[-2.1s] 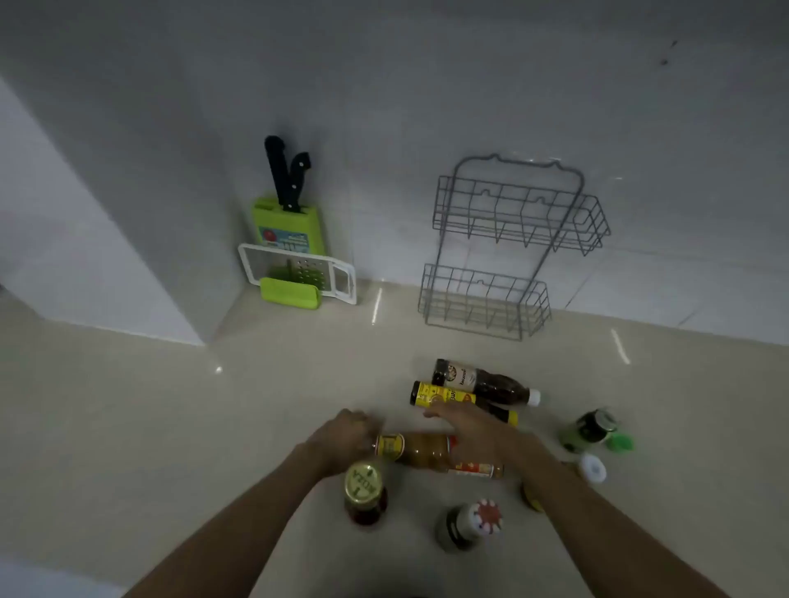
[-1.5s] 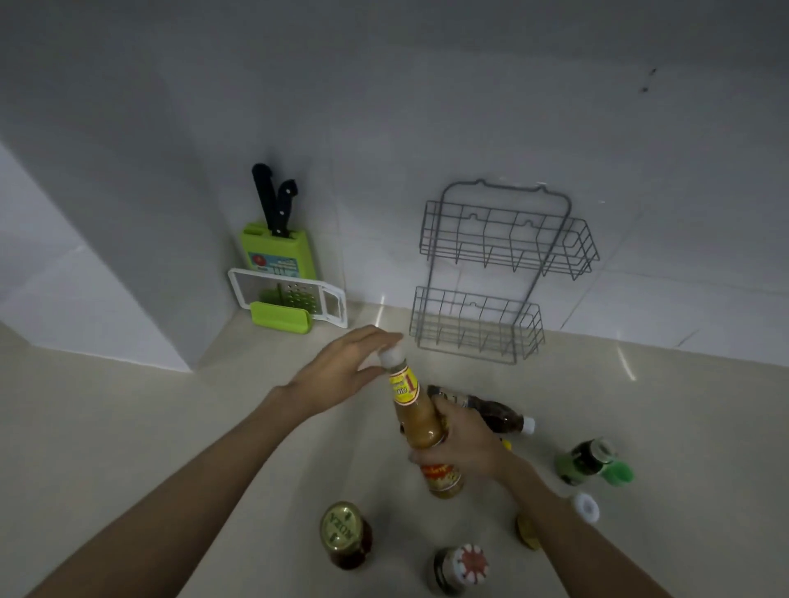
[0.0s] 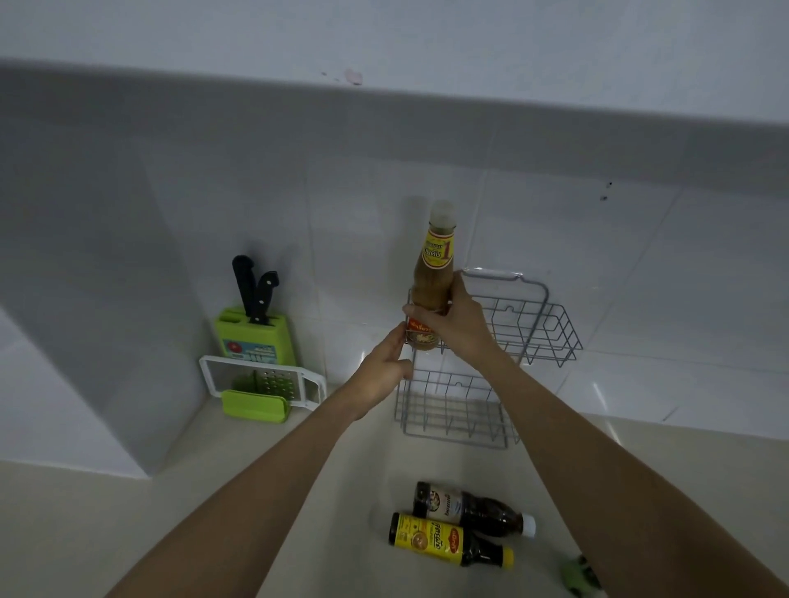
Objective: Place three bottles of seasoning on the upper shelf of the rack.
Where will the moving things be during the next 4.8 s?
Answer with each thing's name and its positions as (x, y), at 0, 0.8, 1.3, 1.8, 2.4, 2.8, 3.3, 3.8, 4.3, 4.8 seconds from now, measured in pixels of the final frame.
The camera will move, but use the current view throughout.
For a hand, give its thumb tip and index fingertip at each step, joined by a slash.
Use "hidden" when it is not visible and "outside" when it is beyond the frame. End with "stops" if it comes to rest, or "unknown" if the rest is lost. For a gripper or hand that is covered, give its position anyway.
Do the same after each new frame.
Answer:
dark bottle with white cap: (473, 510) (463, 508) (461, 474) (496, 360) (469, 300) stops
Maggi bottle with yellow cap: (446, 541) (446, 541) (446, 541) (446, 541) (446, 541) (446, 541) (442, 540) (436, 469) (527, 338) (505, 308)
left hand: (410, 374)/(408, 323) (411, 490)/(418, 465) (449, 512)/(449, 477) (459, 407)/(453, 363) (441, 346)/(422, 290) (427, 363)/(402, 308) (393, 512)/(390, 481) (430, 509)/(424, 493) (452, 398)/(438, 353) (451, 356)/(425, 299)
right hand: (406, 305)/(430, 283) (488, 539)/(489, 509) (482, 486)/(469, 448) (493, 369)/(508, 333) (460, 305)/(475, 264) (481, 310)/(503, 277) (464, 568)/(458, 521) (460, 453)/(435, 408) (507, 357)/(525, 335) (494, 323)/(510, 301)

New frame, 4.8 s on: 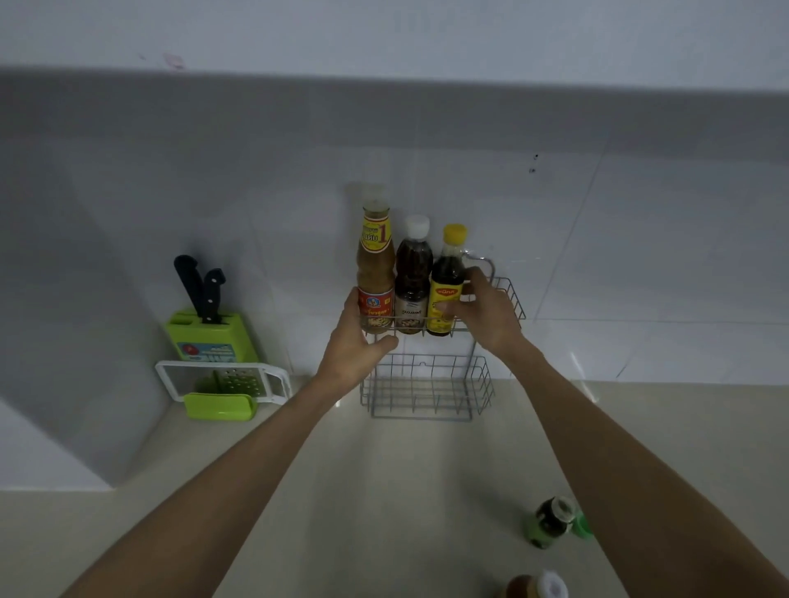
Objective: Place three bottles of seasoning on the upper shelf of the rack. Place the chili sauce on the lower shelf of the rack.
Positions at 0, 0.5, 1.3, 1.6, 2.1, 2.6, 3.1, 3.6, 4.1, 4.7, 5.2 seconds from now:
red chili sauce bottle with gold cap: hidden hidden outside outside outside outside outside outside (327, 518) (386, 426) (397, 374)
left hand: (396, 336)/(368, 284) (368, 379)/(361, 336) outside outside outside outside (338, 586)/(328, 583) (342, 580)/(330, 568) (362, 556)/(337, 486) (391, 513)/(369, 450) (363, 433)/(349, 389)
right hand: (438, 300)/(453, 279) (427, 337)/(466, 296) outside outside/(260, 573) (308, 576)/(276, 540) (309, 569)/(296, 524) (297, 496)/(314, 487) (302, 479)/(316, 479) (306, 417)/(330, 432) (364, 446)/(378, 409) (382, 396)/(389, 364)

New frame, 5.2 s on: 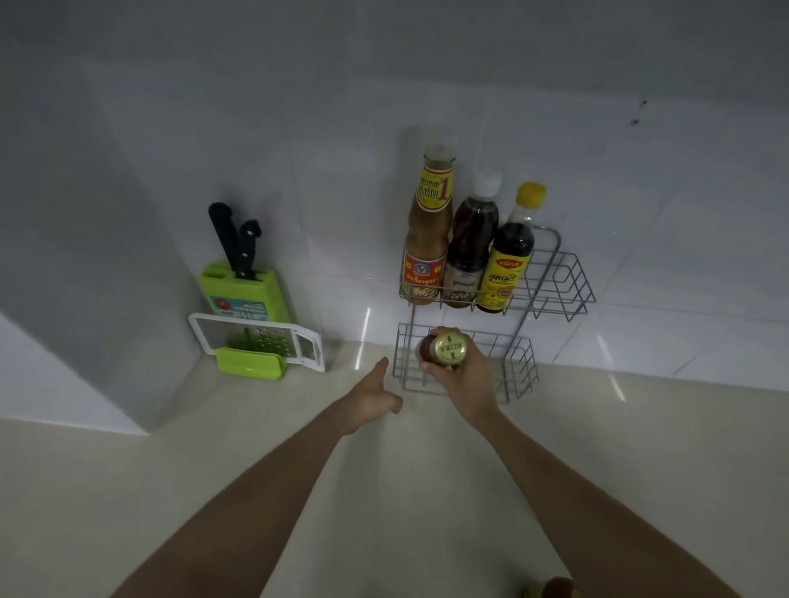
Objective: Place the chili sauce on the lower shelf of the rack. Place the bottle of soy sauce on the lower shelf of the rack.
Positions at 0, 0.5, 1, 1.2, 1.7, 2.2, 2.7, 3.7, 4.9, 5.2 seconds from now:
red chili sauce bottle with gold cap: (441, 349) (417, 341) stops
soy sauce bottle with red-and-white cap: outside outside outside outside outside outside (421, 561) (424, 568) outside (422, 581)
left hand: (398, 407)/(384, 358) (389, 404)/(397, 359) (388, 403)/(391, 360) (380, 413)/(376, 373) (376, 501)/(395, 447) outside (475, 544)/(464, 564) (481, 580)/(458, 574) outside (478, 549)/(466, 558)
right hand: (422, 370)/(433, 338) (400, 351)/(417, 328) (395, 349)/(413, 334) (400, 356)/(416, 336) (442, 421)/(445, 385) (466, 510)/(452, 493) (453, 525)/(441, 482) (465, 506)/(478, 460) (474, 509)/(513, 489) (449, 469)/(488, 486)

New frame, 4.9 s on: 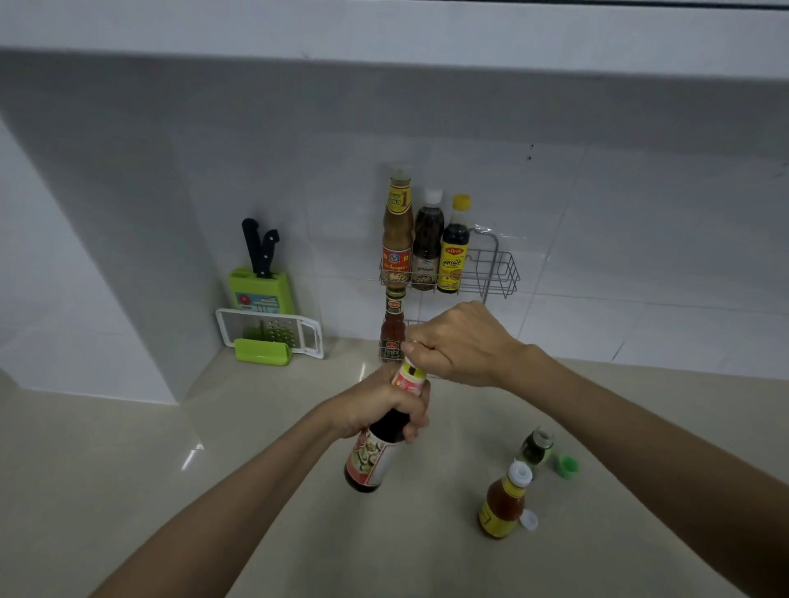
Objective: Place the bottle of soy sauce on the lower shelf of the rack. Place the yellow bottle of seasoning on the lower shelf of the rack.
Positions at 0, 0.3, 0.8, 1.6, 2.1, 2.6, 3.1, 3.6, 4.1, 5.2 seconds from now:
soy sauce bottle with red-and-white cap: (387, 427) (384, 426) (379, 423) (400, 366) (426, 344) (432, 324) (418, 330) stops
orange sauce bottle with yellow label: (504, 502) (504, 502) (504, 502) (504, 502) (504, 502) (504, 502) (504, 502) (504, 502) (504, 502) (489, 486)
small white bottle cap: (529, 519) (529, 519) (529, 519) (529, 519) (529, 519) hidden hidden hidden hidden (544, 417)
left hand: (424, 424)/(413, 417) (422, 409)/(413, 411) (417, 411)/(410, 412) (414, 400)/(401, 363) (427, 401)/(414, 375) (396, 349)/(378, 312) (393, 347)/(390, 322) (394, 347)/(390, 317) (399, 373)/(403, 342) (521, 493)/(506, 472)
right hand: (405, 339)/(435, 349) (398, 340)/(424, 359) (398, 345)/(419, 359) (399, 306)/(415, 316) (408, 335)/(419, 324) (417, 329)/(427, 315) (408, 329)/(419, 321) (412, 333)/(420, 322) (462, 345)/(460, 323) (531, 425)/(529, 417)

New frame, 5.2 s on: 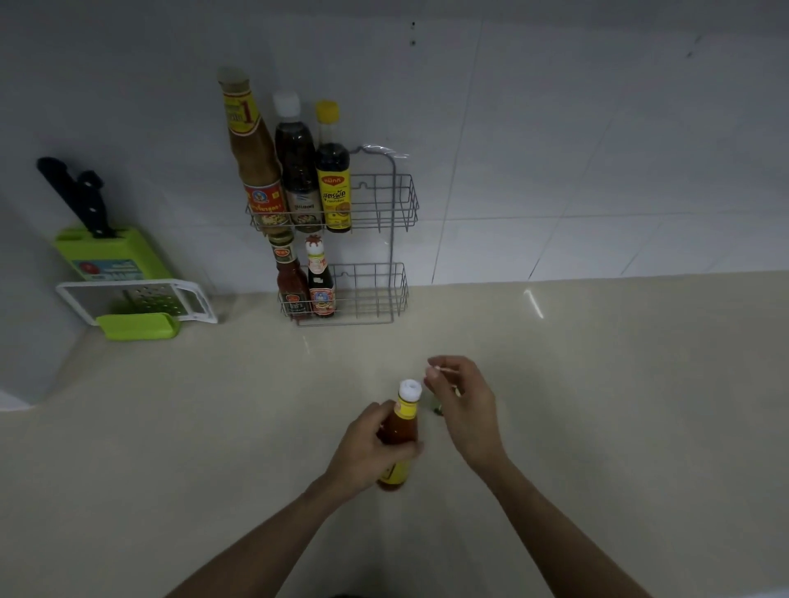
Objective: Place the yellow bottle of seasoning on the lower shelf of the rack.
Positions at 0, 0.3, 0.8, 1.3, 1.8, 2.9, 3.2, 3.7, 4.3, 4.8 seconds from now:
orange sauce bottle with yellow label: (398, 438) (374, 435) (346, 459) (328, 462) (327, 459) (332, 409) (340, 350) (361, 280) (348, 277) (348, 284)
small white bottle cap: (440, 369) (384, 359) (362, 369) (345, 381) (359, 393) (342, 341) (347, 293) (371, 249) (347, 245) (344, 250)
left hand: (423, 447)/(411, 424) (394, 434)/(397, 415) (355, 453)/(390, 449) (342, 463)/(371, 454) (353, 462)/(360, 449) (360, 406)/(347, 395) (345, 405)/(333, 366) (333, 324)/(304, 274) (332, 309)/(310, 265) (327, 313)/(312, 268)
right hand: (433, 373)/(431, 365) (392, 356)/(385, 353) (384, 367)/(390, 362) (365, 377)/(346, 362) (360, 362)/(390, 384) (324, 343)/(354, 352) (321, 301)/(349, 307) (350, 284)/(364, 265) (342, 277)/(347, 257) (347, 284)/(346, 258)

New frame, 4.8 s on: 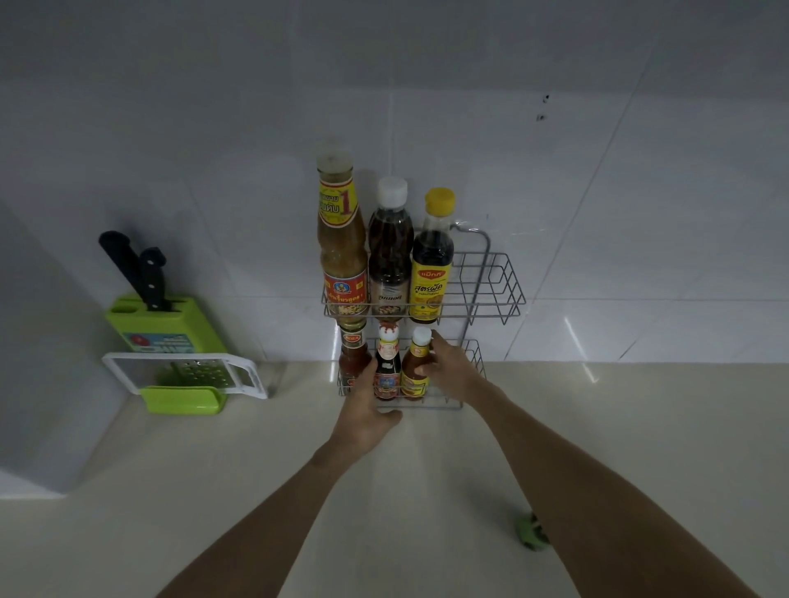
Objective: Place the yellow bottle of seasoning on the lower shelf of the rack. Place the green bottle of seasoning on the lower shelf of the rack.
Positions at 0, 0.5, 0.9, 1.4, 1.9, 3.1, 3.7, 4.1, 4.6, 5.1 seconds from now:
small dark bottle with green label: (533, 531) (533, 531) (533, 531) (533, 531) (533, 531) (505, 503) (486, 544) (482, 565) (479, 544) (476, 550)
green bottle cap: (587, 526) (587, 526) (587, 526) (587, 526) (587, 526) (560, 503) (537, 530) (541, 543) (537, 511) (532, 517)
left hand: (403, 415)/(384, 355) (404, 417)/(384, 353) (403, 417)/(384, 354) (402, 421)/(381, 357) (426, 463)/(415, 408) (532, 543)/(525, 505) (520, 585)/(514, 546) outside/(524, 566) (519, 577)/(517, 537) (515, 588)/(520, 545)
right hand: (420, 370)/(418, 338) (409, 375)/(413, 341) (409, 363)/(415, 339) (407, 371)/(422, 345) (504, 403)/(507, 378) (565, 516)/(548, 477) (547, 544)/(523, 517) (552, 555)/(529, 532) (524, 527)/(520, 499) (531, 538)/(522, 504)

